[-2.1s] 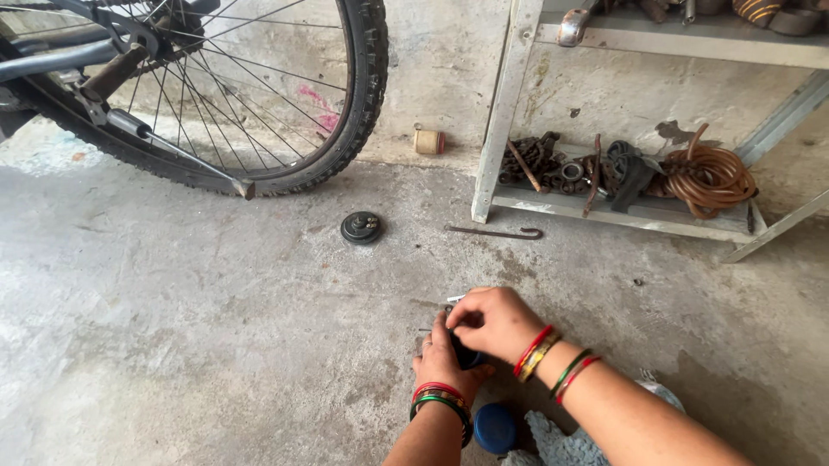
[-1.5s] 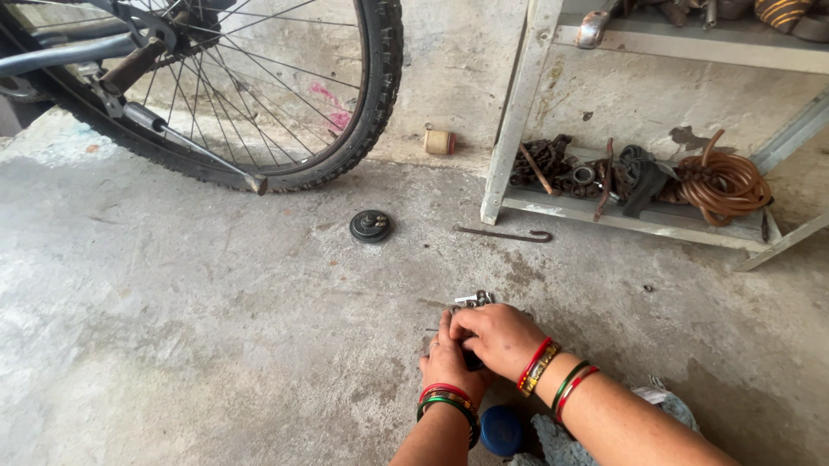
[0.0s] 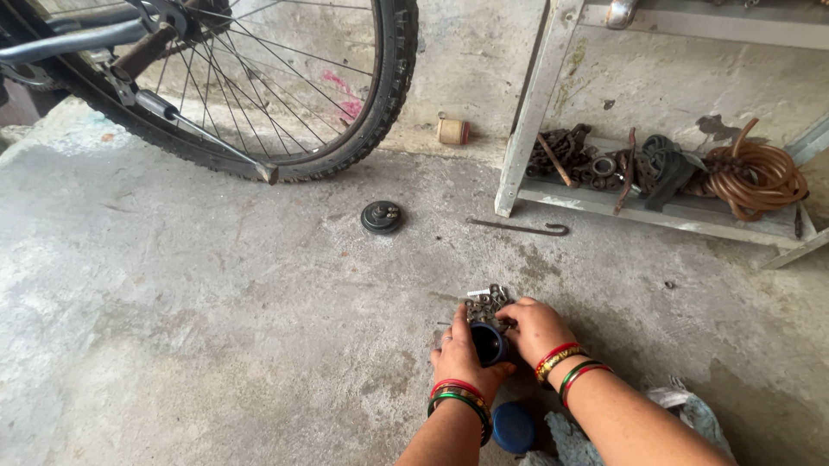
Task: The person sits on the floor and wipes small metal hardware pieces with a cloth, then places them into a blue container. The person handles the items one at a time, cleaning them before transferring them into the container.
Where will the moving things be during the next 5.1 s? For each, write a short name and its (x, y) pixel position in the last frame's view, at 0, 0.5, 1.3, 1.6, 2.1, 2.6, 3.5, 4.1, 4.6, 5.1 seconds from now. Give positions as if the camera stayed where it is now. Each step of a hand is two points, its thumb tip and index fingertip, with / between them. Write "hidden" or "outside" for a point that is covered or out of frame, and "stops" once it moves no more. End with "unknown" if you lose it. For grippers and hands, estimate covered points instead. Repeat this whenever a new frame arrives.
small blue plastic container: (486, 344) (488, 340) (488, 345) (486, 349) (486, 348) (488, 354) (483, 352) (499, 358) (513, 362) (501, 361)
left hand: (511, 376)/(456, 304) (512, 374)/(462, 303) (511, 373)/(460, 303) (508, 370)/(460, 303) (511, 375)/(462, 306) (516, 377)/(460, 306) (488, 376)/(432, 301) (480, 395)/(427, 314) (505, 397)/(448, 320) (524, 397)/(469, 320)
right hand: (511, 330)/(500, 315) (513, 333)/(507, 334) (479, 332)/(479, 321) (480, 336)/(478, 326) (485, 338)/(487, 330) (482, 341)/(480, 333) (506, 326)/(503, 284) (494, 381)/(486, 363) (506, 428)/(471, 388) (534, 356)/(527, 343)

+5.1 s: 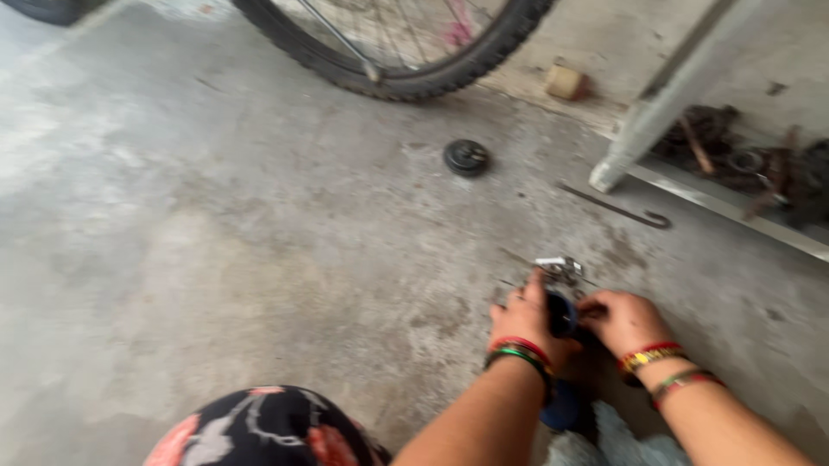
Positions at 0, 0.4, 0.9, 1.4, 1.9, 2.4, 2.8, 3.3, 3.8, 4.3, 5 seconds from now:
small blue plastic container: (560, 315) (560, 306) (552, 301) (542, 295) (544, 300) (539, 299) (536, 301) (555, 301) (553, 303) (550, 303) (544, 303)
thin dark nail: hidden (582, 305) (598, 272) (569, 290) (567, 287) hidden hidden hidden hidden hidden hidden
left hand: (576, 354)/(533, 269) (578, 344)/(534, 260) (572, 340)/(534, 256) (565, 331)/(520, 251) (560, 332)/(523, 250) (556, 323)/(523, 254) (558, 319)/(523, 255) (567, 328)/(529, 255) (559, 330)/(538, 263) (555, 334)/(538, 259) (553, 333)/(524, 255)
right hand: (587, 321)/(583, 307) (586, 315)/(587, 302) (612, 278)/(609, 268) (564, 298)/(566, 282) (568, 291)/(568, 279) (562, 289)/(555, 281) (552, 296)/(544, 291) (578, 267)/(576, 255) (574, 291)/(562, 287) (582, 303)/(569, 296) (561, 298)/(557, 282)

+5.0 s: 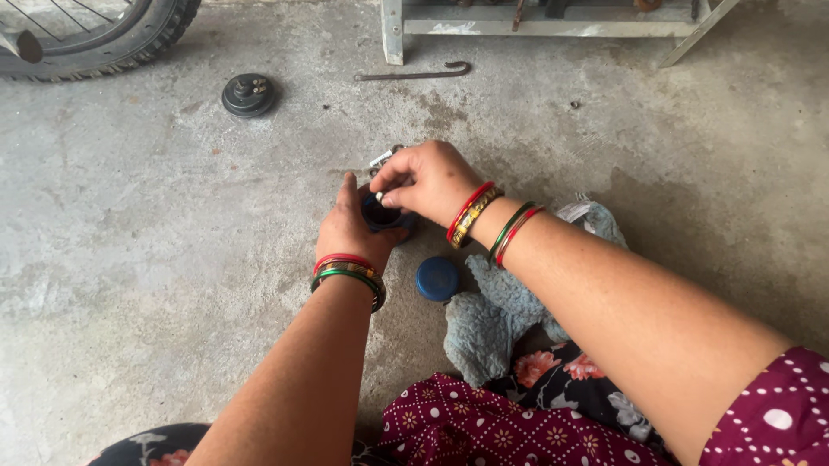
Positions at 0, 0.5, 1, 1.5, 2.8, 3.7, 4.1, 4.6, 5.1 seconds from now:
small blue plastic container: (383, 212) (372, 221) (370, 216) (374, 214) (370, 208) (359, 198) (360, 200) (357, 205) (355, 213)
long white bolt: (381, 159) (381, 159) (381, 159) (381, 159) hidden (376, 160) (397, 178) (417, 172) (389, 202)
right hand: (387, 201)/(377, 187) (379, 206)/(369, 196) (379, 195)/(372, 186) (373, 185)/(373, 177) (431, 214)/(416, 189) (413, 159)/(392, 148) (411, 178)/(395, 174) (423, 177)/(418, 170) (394, 195)/(380, 187)

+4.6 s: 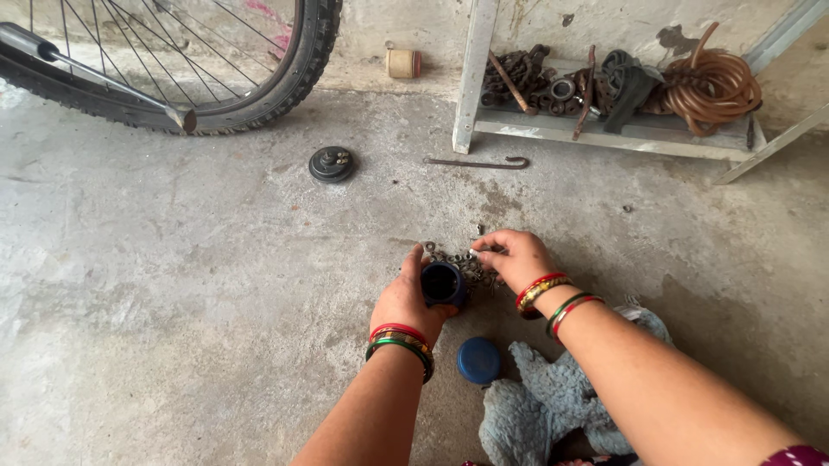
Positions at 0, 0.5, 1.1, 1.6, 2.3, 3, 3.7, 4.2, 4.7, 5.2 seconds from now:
small blue plastic container: (442, 285) (440, 287) (440, 286) (447, 286) (461, 334) stops
long white bolt: (475, 251) (452, 277) (441, 277) (442, 275) hidden hidden hidden hidden hidden hidden
small dark screw with nut: hidden hidden (473, 249) (494, 261) (489, 299) (493, 311) (474, 282) (465, 278) (457, 275) (453, 272)
left hand: (451, 314)/(416, 245) (454, 313)/(414, 246) (454, 315)/(414, 247) (453, 316)/(419, 245) (486, 301)/(453, 271) (487, 315)/(471, 298) (472, 284)/(459, 273) (463, 275)/(448, 257) (453, 283)/(439, 265) (447, 279)/(438, 237)
right hand: (480, 257)/(475, 249) (455, 271)/(444, 262) (472, 250)/(463, 240) (500, 261)/(500, 263) (504, 300)/(496, 283) (513, 307)/(502, 306) (486, 291)/(483, 285) (471, 280)/(474, 277) (467, 274)/(466, 271) (462, 275)/(464, 267)

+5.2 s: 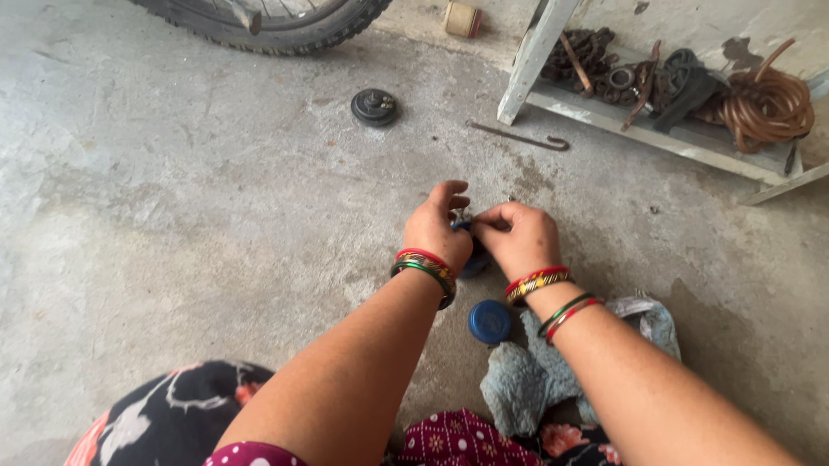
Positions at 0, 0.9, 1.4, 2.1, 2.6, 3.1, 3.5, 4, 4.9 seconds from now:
small blue plastic container: (471, 250) (476, 227) (477, 225) (461, 211) (436, 184) (479, 201) (498, 203) (496, 201) (495, 208)
pile of small nuts, screws and washers: hidden (507, 231) (496, 231) (480, 230) (522, 222) (504, 233) (515, 235) (528, 231) (528, 231)
left hand: (463, 230)/(461, 188) (484, 268)/(454, 181) (481, 264)/(452, 185) (462, 249)/(431, 166) (433, 220)/(402, 139) (473, 244)/(455, 160) (488, 253)/(477, 168) stops
right hand: (477, 228)/(480, 221) (518, 255)/(506, 222) (486, 269)/(458, 206) (485, 252)/(470, 225) (450, 238)/(442, 225) (509, 251)/(500, 239) (523, 221)/(497, 206) (532, 218)/(527, 210) (524, 192)/(517, 200)

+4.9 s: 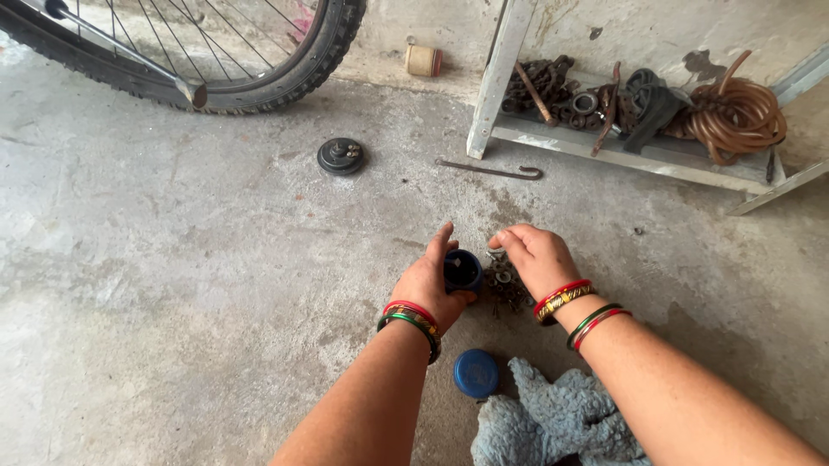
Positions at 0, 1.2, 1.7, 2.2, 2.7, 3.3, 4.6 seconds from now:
small blue plastic container: (461, 272) (455, 272) (459, 275) (458, 264) (458, 254) stops
short metal bolt: hidden hidden hidden hidden hidden (503, 250) (459, 251)
left hand: (468, 301)/(447, 222) (469, 298)/(442, 223) (468, 304)/(441, 224) (465, 289)/(442, 214) (464, 279)/(433, 206) (467, 279)/(433, 209) (471, 277)/(432, 211)
right hand: (502, 235)/(497, 242) (466, 278)/(463, 274) (521, 247)/(513, 236) (529, 271)/(519, 260) (485, 264)/(484, 254) (508, 253)/(497, 245) (468, 251)/(457, 241)

